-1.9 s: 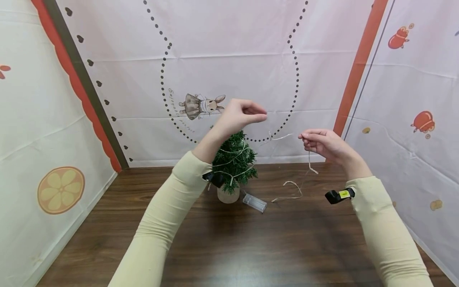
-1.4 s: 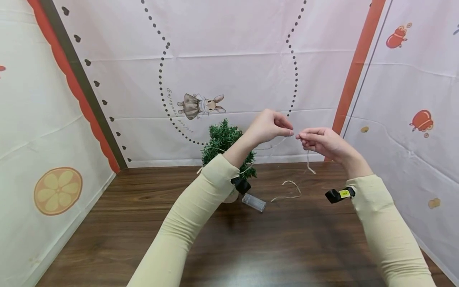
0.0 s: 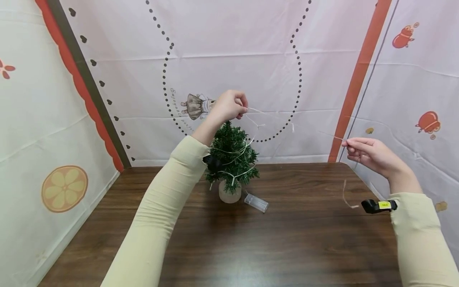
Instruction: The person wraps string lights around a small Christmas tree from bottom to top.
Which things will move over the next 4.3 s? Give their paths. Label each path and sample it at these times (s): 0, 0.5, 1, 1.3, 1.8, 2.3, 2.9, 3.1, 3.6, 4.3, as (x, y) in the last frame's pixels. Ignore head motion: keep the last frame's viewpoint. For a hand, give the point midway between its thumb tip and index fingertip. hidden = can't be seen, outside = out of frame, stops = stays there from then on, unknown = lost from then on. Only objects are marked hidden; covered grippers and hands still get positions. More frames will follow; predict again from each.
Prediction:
white string lights: (252, 140) (248, 139) (248, 141) (249, 144) (250, 142) (246, 143) stops
left hand: (245, 109) (237, 104) (253, 113) (262, 120) (248, 113) (234, 115) (225, 117) (223, 117) (215, 119) (207, 116)
right hand: (346, 145) (365, 148) (371, 142) (373, 139) (355, 127) (338, 106) (330, 102) (328, 101) (323, 98) (313, 98)

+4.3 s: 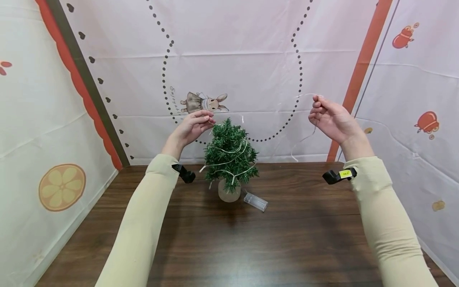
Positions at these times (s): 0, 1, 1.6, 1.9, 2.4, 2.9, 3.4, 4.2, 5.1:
white string lights: (244, 143) (245, 144) (246, 149) (247, 149) (247, 156) (247, 158) (247, 155) (251, 156) (247, 151)
left hand: (207, 115) (194, 126) (194, 140) (194, 142) (201, 147) (204, 130) (223, 108) (281, 132) (257, 119)
right hand: (315, 98) (302, 116) (301, 141) (303, 152) (309, 158) (312, 150) (311, 139) (302, 133) (297, 132)

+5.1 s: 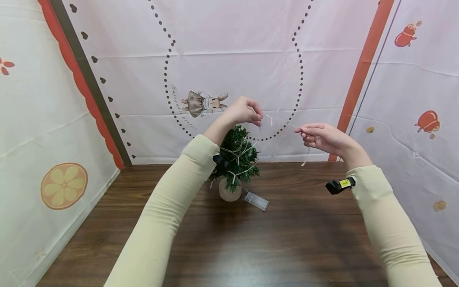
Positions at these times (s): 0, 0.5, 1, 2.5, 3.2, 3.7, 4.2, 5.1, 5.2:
white string lights: (247, 150) (242, 146) (240, 147) (238, 148) (240, 149) (238, 150) stops
left hand: (258, 118) (241, 110) (225, 112) (206, 136) (212, 136) (213, 127) stops
right hand: (297, 131) (293, 129) (282, 125) (268, 137) (279, 143) (274, 142) (266, 143) (252, 147) (250, 148)

